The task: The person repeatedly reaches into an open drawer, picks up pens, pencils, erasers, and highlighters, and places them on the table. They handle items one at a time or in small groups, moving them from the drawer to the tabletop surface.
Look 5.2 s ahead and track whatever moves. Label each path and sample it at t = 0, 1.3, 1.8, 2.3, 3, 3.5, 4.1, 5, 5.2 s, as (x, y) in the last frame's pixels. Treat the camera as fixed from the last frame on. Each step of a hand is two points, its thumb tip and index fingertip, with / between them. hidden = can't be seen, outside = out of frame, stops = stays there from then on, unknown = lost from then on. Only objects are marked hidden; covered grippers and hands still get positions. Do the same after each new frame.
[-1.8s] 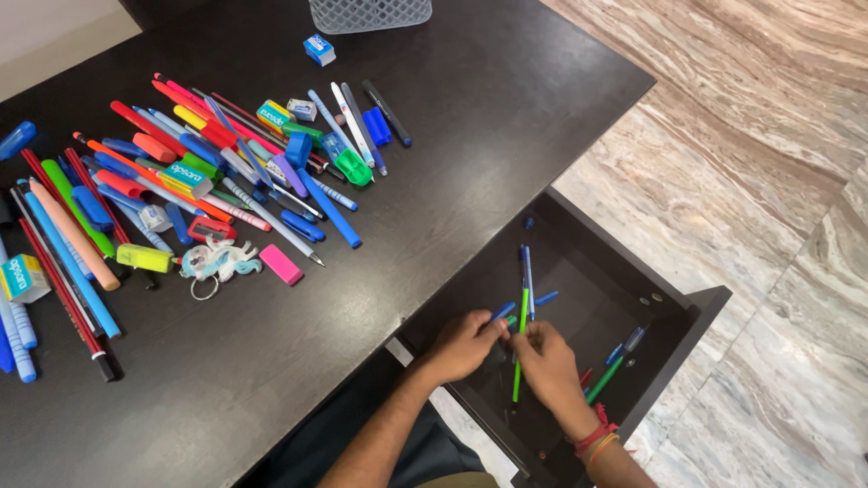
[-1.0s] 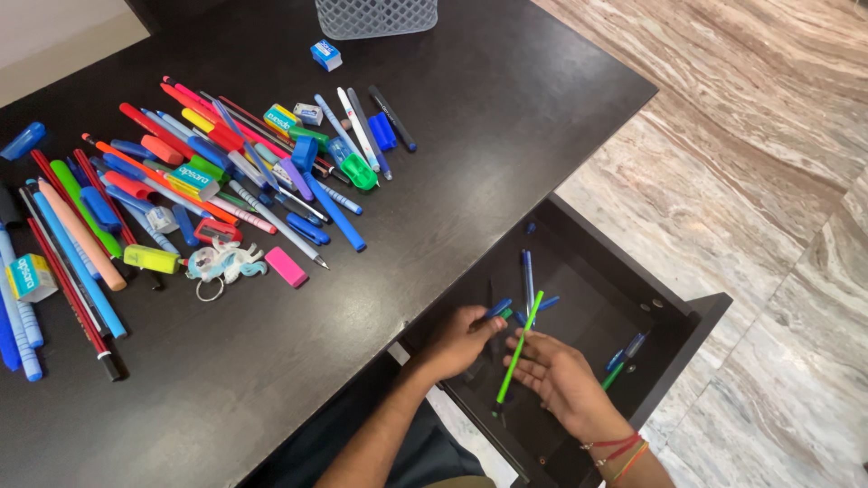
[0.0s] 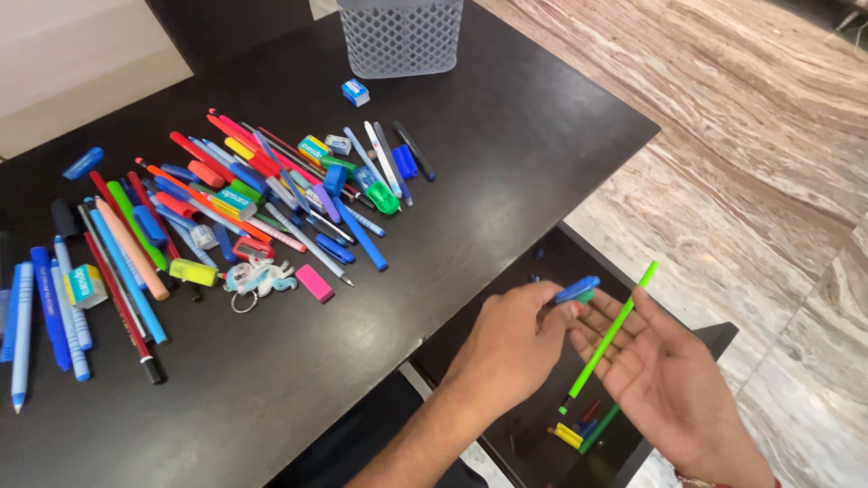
lime green pencil: (609, 336) (452, 162) (453, 164) (469, 175) stops
green pen cap: (585, 296) (423, 157) (442, 169) (457, 186) stops
translucent blue pen cap: (576, 289) hidden (392, 142) stops
left hand: (567, 305)/(566, 311) (409, 148)/(427, 152) (412, 153)/(424, 151) (415, 153)/(431, 155) (403, 140)/(424, 143) (442, 151)/(462, 152) (571, 261)/(591, 251) (508, 334)/(485, 313) (508, 330)/(483, 309)
right hand: (644, 290)/(589, 294) (487, 75)/(437, 134) (506, 79)/(457, 128) (529, 82)/(481, 126) (571, 111)/(519, 142) (618, 208)/(564, 221) (595, 307)/(578, 300) (545, 316)/(561, 304) (545, 316)/(565, 305)

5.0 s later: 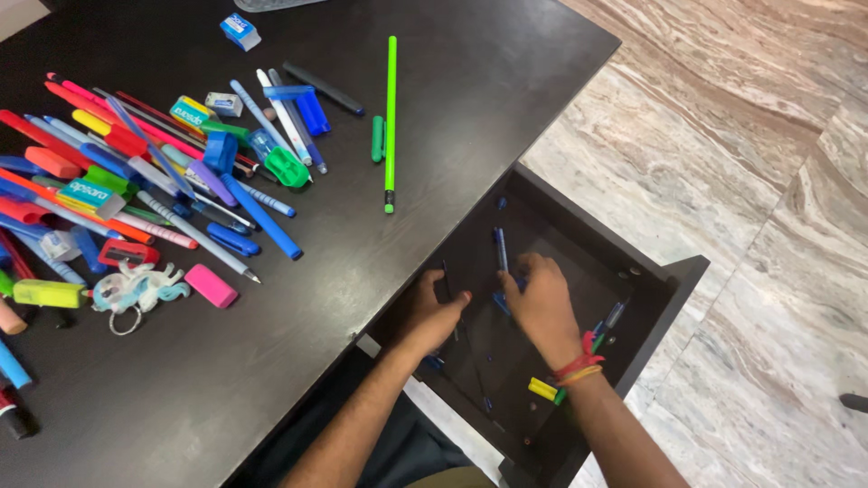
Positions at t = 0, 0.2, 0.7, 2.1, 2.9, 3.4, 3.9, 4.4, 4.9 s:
pair of blue ballpoint pens: (500, 253) (503, 253) (462, 273) (458, 283) (520, 273) (441, 199) (336, 152) (316, 137) (348, 154)
left hand: (466, 297)/(441, 276) (466, 291)/(440, 271) (460, 288)/(459, 276) (463, 285)/(469, 281) (518, 303)/(522, 298) (436, 225)/(449, 212) (333, 163)/(342, 140) (324, 153)/(335, 120) (327, 156)/(346, 138)
right hand: (503, 274)/(520, 258) (504, 273)/(524, 258) (475, 297)/(475, 281) (478, 274)/(466, 274) (536, 262)/(515, 267) (469, 190)/(444, 175) (363, 142)/(372, 107) (367, 121)/(377, 87) (436, 136)/(420, 109)

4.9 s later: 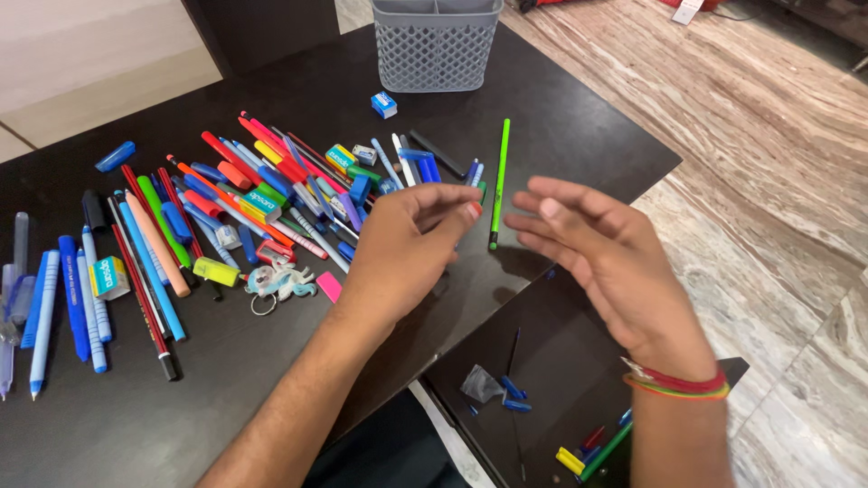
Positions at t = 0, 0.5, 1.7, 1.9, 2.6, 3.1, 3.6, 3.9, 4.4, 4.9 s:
dark green marker: (606, 451) (606, 451) (606, 451) (585, 461) (549, 439) (546, 366) (546, 366) (552, 396) (534, 422) (531, 410)
yellow pen cap: (571, 461) (571, 461) (571, 461) (561, 458) (531, 423) (527, 390) (527, 390) (527, 390) (526, 420) (520, 468)
clear plastic wrapper: (480, 384) (480, 384) hidden hidden hidden (526, 355) (510, 348) (509, 347) (511, 344) (518, 332)
left hand: (474, 210)/(480, 199) (539, 242)/(543, 231) (515, 428)/(510, 357) (516, 427)/(508, 357) (489, 412)/(495, 358) (514, 382)/(514, 337) (500, 374)/(498, 334) (501, 379)/(494, 337) (512, 365)/(504, 350) (515, 358)/(518, 350)
right hand: (552, 209)/(533, 188) (666, 288)/(653, 280) (590, 392)/(628, 376) (575, 378)/(591, 380) (532, 433)/(554, 402) (587, 359)/(589, 339) (559, 320)/(540, 290) (556, 348)/(543, 327) (526, 373)/(528, 357) (523, 368)/(514, 366)

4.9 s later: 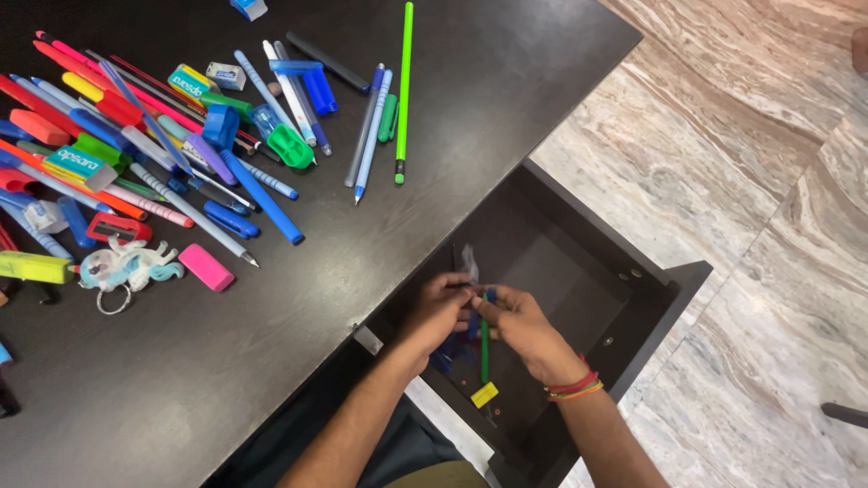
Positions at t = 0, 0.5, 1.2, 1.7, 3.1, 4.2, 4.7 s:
dark green marker: (486, 344) (496, 335) (542, 300) (356, 278) outside outside outside
blue pen cap: hidden (509, 284) (584, 230) (395, 231) outside outside outside
left hand: (467, 291)/(471, 281) (462, 290)/(469, 283) (532, 314)/(540, 307) (341, 331)/(371, 303) outside outside outside
right hand: (476, 301)/(467, 299) (499, 289)/(487, 280) (578, 232)/(547, 215) (379, 203)/(336, 190) unknown

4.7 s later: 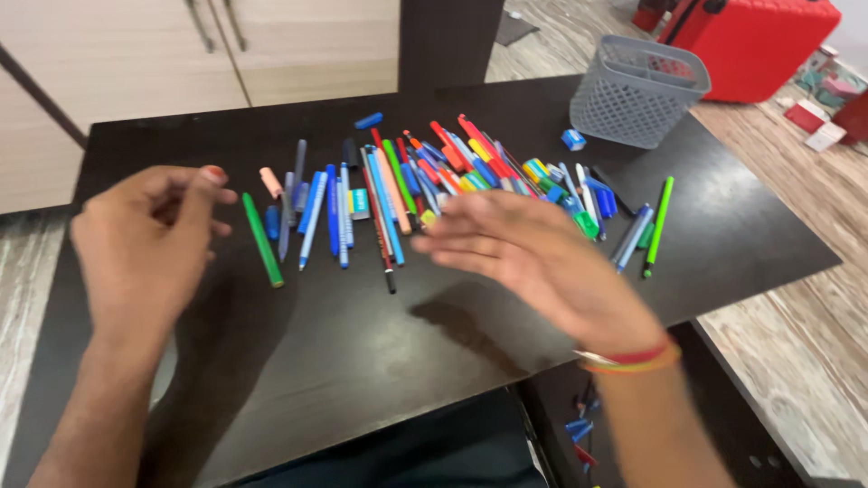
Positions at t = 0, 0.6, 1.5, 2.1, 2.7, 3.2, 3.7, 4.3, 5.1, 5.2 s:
bunch of red and blue pen caps: (580, 436) (580, 436) (614, 430) (606, 442) (604, 429) (627, 426) (655, 424) (735, 395) (595, 300) (563, 287)
left hand: (208, 173)/(218, 182) (425, 192)/(419, 193) (632, 437)/(638, 414) (596, 437)/(598, 413) (604, 432)/(602, 411) (612, 415)/(616, 409) (636, 398)/(637, 394) (726, 366)/(726, 366) (579, 278)/(582, 280) (543, 261)/(547, 271)
right hand: (499, 205)/(454, 209) (764, 321)/(728, 315) (641, 444)/(635, 421) (613, 452)/(622, 409) (615, 431)/(618, 406) (645, 432)/(634, 402) (678, 434)/(657, 401) (805, 424)/(744, 381) (687, 304)/(613, 281) (653, 279)/(584, 265)

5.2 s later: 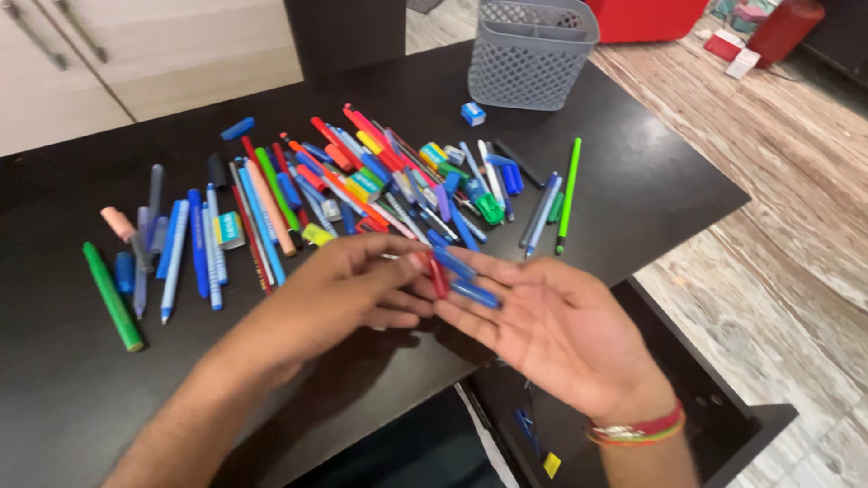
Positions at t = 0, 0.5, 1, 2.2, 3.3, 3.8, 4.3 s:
bunch of red and blue pen caps: (457, 277) (361, 269) (360, 267) (353, 301) stops
yellow pen cap: (552, 465) (552, 465) (552, 465) (552, 465) (552, 465) (552, 465) (559, 442)
left hand: (412, 258)/(430, 264) (301, 235)/(316, 249) (302, 243)/(308, 249) (305, 242)/(313, 243) (607, 479)/(598, 446) (555, 430)/(560, 402) (538, 407)/(548, 379)
right hand: (516, 266)/(448, 259) (398, 204)/(322, 257) (408, 188)/(313, 252) (550, 208)/(431, 258) (583, 414)/(582, 401) (566, 476)/(594, 459) (558, 455)/(575, 425)

